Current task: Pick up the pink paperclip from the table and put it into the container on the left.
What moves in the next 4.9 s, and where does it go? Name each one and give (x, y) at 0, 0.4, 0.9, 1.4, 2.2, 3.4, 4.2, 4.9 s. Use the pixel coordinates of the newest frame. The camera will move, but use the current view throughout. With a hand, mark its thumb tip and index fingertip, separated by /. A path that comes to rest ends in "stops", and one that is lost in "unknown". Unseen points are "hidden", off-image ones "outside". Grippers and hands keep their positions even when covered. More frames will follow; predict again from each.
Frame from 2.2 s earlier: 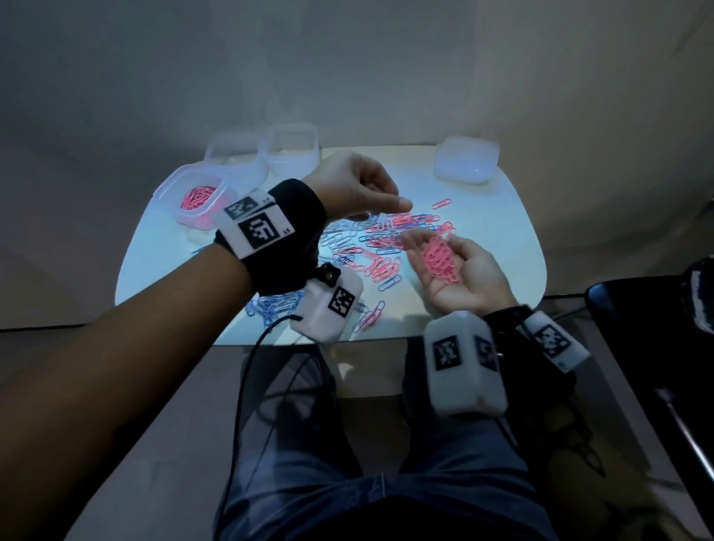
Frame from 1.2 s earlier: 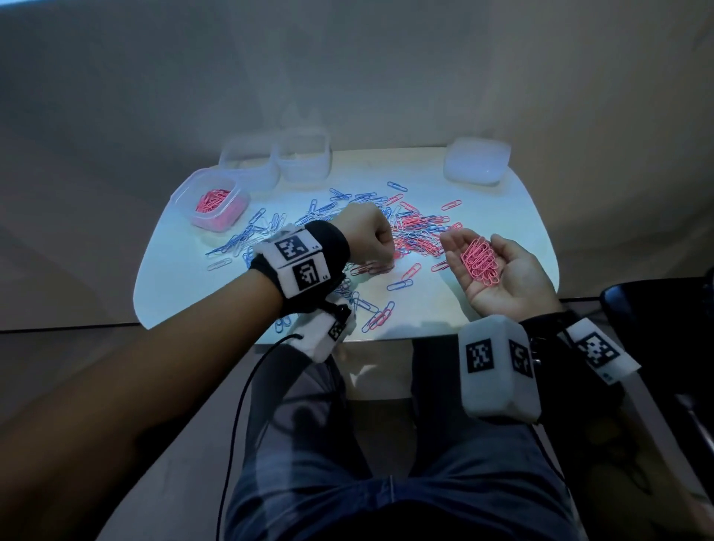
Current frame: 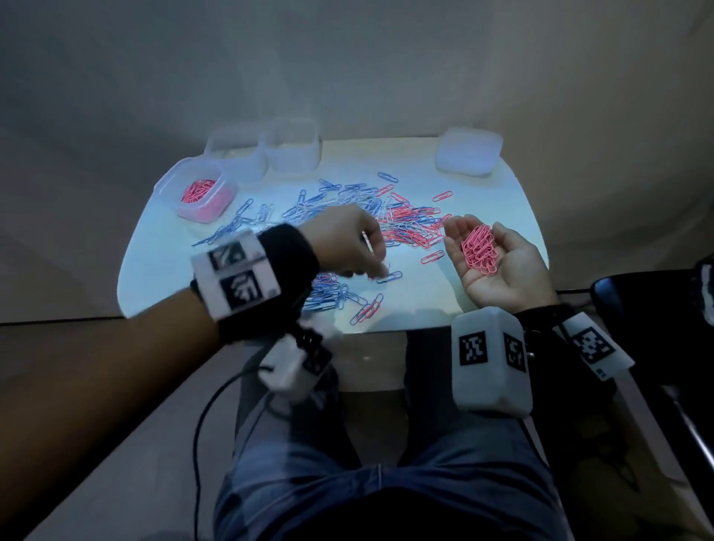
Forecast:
clear plastic container with pink paperclips: (196, 190) (196, 190) (196, 190) (196, 190) (196, 190) (196, 190) (196, 190) (238, 202)
bunch of pink paperclips: (479, 249) (477, 252) (469, 254) (475, 254) (467, 252) (431, 254) (363, 223) (237, 199)
left hand: (385, 269)/(381, 262) (371, 291)/(370, 287) (365, 285)/(362, 284) (362, 246)/(371, 234) (370, 253)/(369, 245) (445, 211)/(419, 226) (234, 201)/(160, 160) (273, 228)/(194, 132)
right hand: (489, 223)/(467, 216) (487, 225)/(463, 218) (477, 228)/(453, 221) (483, 227)/(460, 221) (475, 225)/(451, 220) (428, 225)/(416, 219) (342, 203)/(350, 208) (189, 187)/(214, 195)

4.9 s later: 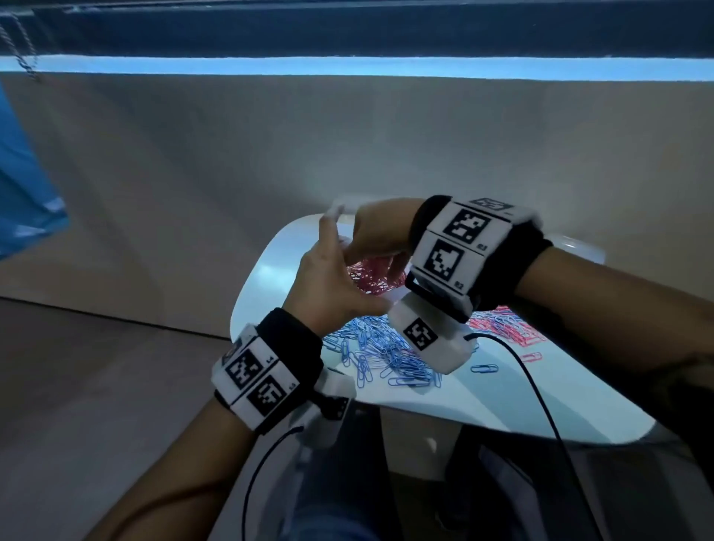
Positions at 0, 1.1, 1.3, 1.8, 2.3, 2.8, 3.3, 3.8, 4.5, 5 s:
clear plastic container with pink paperclips: (374, 273) (320, 264) (318, 264) stops
left hand: (403, 304)/(352, 209) (338, 278)/(289, 221) (378, 278)/(361, 238) (429, 351)/(424, 333) (432, 340)/(432, 329) (432, 338)/(433, 330) (430, 329)/(431, 321) (423, 320)/(422, 321) (421, 339)/(417, 325) (447, 307)/(436, 313)
right hand: (340, 254)/(354, 263) (478, 329)/(473, 325) (440, 352)/(446, 332) (448, 352)/(453, 329) (459, 343)/(466, 341) (453, 345)/(461, 342) (455, 304)/(450, 301) (453, 336)/(451, 345) (468, 324)/(456, 320) (470, 331)/(466, 330)

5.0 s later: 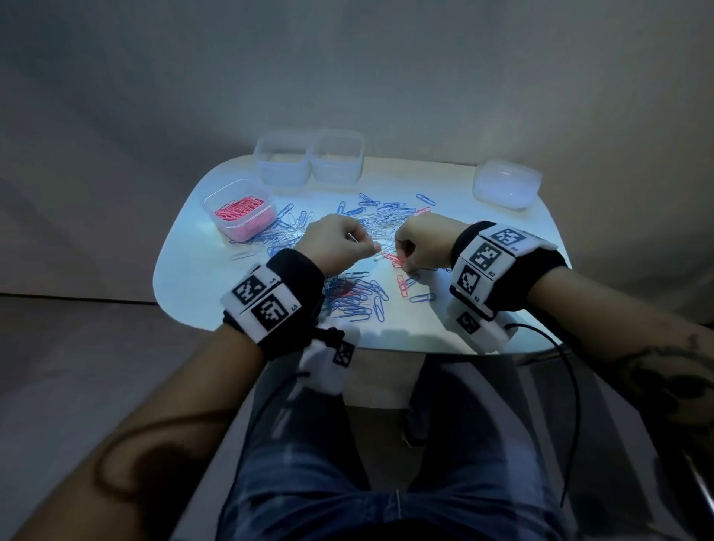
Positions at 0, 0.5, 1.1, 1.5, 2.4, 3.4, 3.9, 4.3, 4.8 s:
bunch of pink paperclips: hidden (338, 287) (294, 314) (349, 284) (286, 315) (269, 306) (267, 307) (291, 304) (345, 286)
left hand: (382, 241)/(370, 248) (324, 246)/(353, 234) (279, 274)/(309, 259) (329, 246)/(371, 235) (291, 283)/(320, 271) (258, 269)/(288, 255) (256, 267)/(287, 254) (278, 269)/(310, 254) (333, 252)/(364, 245)
right hand: (409, 264)/(405, 263) (359, 246)/(365, 241) (408, 249)/(415, 255) (359, 270)/(355, 267) (336, 263)/(333, 263) (371, 273)/(361, 271) (356, 271)/(353, 267) (370, 258)/(368, 258) (427, 241)/(426, 235)

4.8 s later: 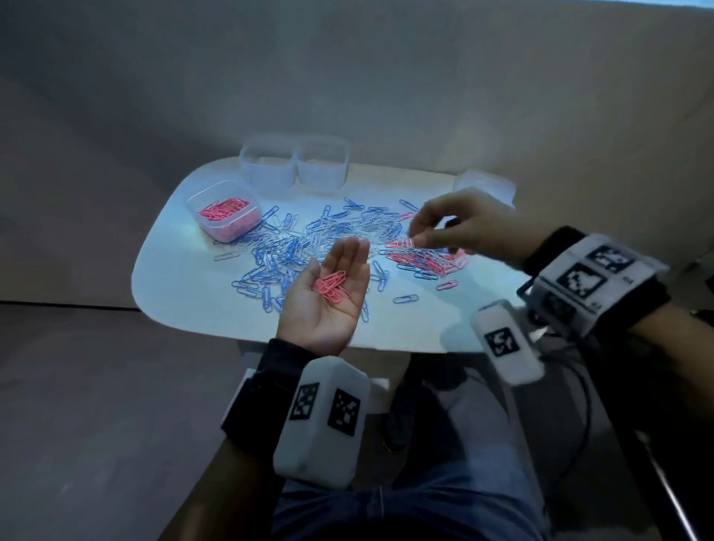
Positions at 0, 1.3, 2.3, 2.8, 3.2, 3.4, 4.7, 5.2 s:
bunch of pink paperclips: (330, 286) (352, 308) (376, 261) (365, 279) (376, 289) (378, 285) (313, 250) (317, 253)
left hand: (318, 253)/(349, 246) (326, 263)/(345, 287) (362, 230)/(401, 216) (344, 222)/(371, 266) (371, 237)/(371, 266) (370, 235)/(370, 260) (321, 219)/(309, 227) (300, 226)/(326, 212)
right hand: (409, 242)/(409, 238) (439, 272)/(450, 267) (410, 213)/(408, 207) (459, 275)/(461, 271) (446, 289)/(448, 282) (450, 288)/(460, 286) (446, 241)/(445, 232) (454, 238)/(468, 241)

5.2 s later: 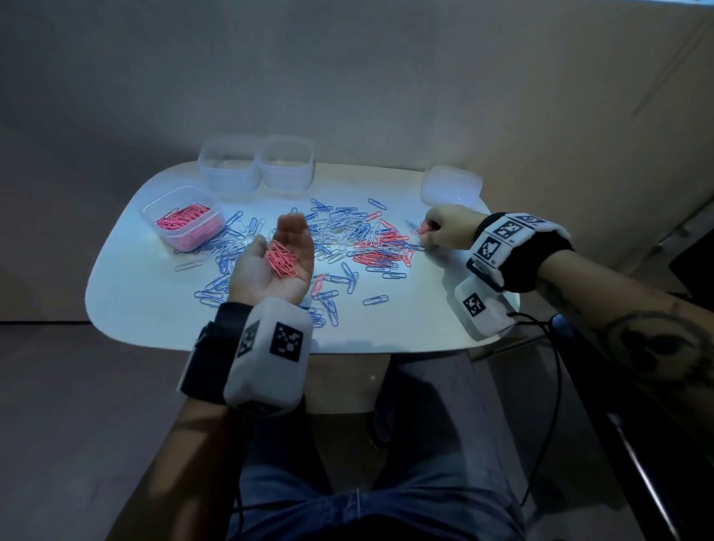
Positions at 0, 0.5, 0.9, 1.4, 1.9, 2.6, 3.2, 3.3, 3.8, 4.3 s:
bunch of pink paperclips: (281, 259) (323, 270) (279, 268) (247, 279) (326, 276) (303, 283) (308, 280) (313, 280) (323, 266) (306, 271)
pink paperclip: (424, 229) (377, 222) hidden hidden hidden hidden hidden hidden hidden hidden
left hand: (263, 232)/(286, 217) (303, 241)/(343, 226) (265, 241)/(290, 221) (231, 250)/(256, 229) (308, 247)/(341, 229) (292, 252)/(319, 231) (295, 251)/(320, 231) (299, 251)/(325, 232) (312, 242)/(333, 225) (295, 243)/(319, 228)
right hand: (423, 236)/(436, 239) (375, 232)/(378, 227) (337, 220)/(336, 212) (318, 282)/(316, 276) (334, 253)/(337, 250) (387, 221)/(392, 221) (379, 217)/(387, 223) (381, 211)/(387, 220) (372, 206)/(370, 203) (409, 248)/(414, 243)

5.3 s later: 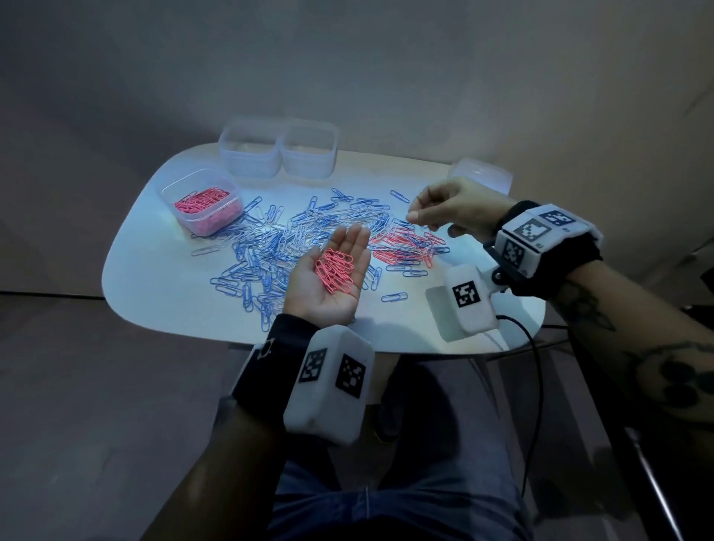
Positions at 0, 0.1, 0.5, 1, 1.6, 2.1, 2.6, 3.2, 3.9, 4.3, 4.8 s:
bunch of pink paperclips: (334, 271) (350, 272) (334, 260) (329, 263) (326, 265) (328, 267) (333, 269) (337, 243) (329, 248) (285, 253) (181, 184)
white paperclip: hidden hidden hidden hidden hidden hidden hidden (356, 240) (344, 230) (344, 214) hidden
left hand: (323, 243)/(354, 228) (337, 242)/(366, 230) (329, 230)/(346, 226) (323, 230)/(341, 226) (320, 230)/(338, 226) (321, 234)/(341, 228) (326, 239)/(351, 228) (332, 213)/(355, 203) (303, 219)/(323, 221) (253, 225)/(275, 229) (198, 150)/(187, 173)
right hand: (405, 219)/(413, 217) (377, 228)/(384, 224) (415, 242)/(410, 239) (390, 239)/(397, 218) (392, 246)/(403, 227) (403, 228)/(408, 233) (411, 215)/(410, 222) (333, 217)/(330, 215) (347, 247)/(359, 254) (338, 203)/(343, 214) (319, 216)/(325, 208)

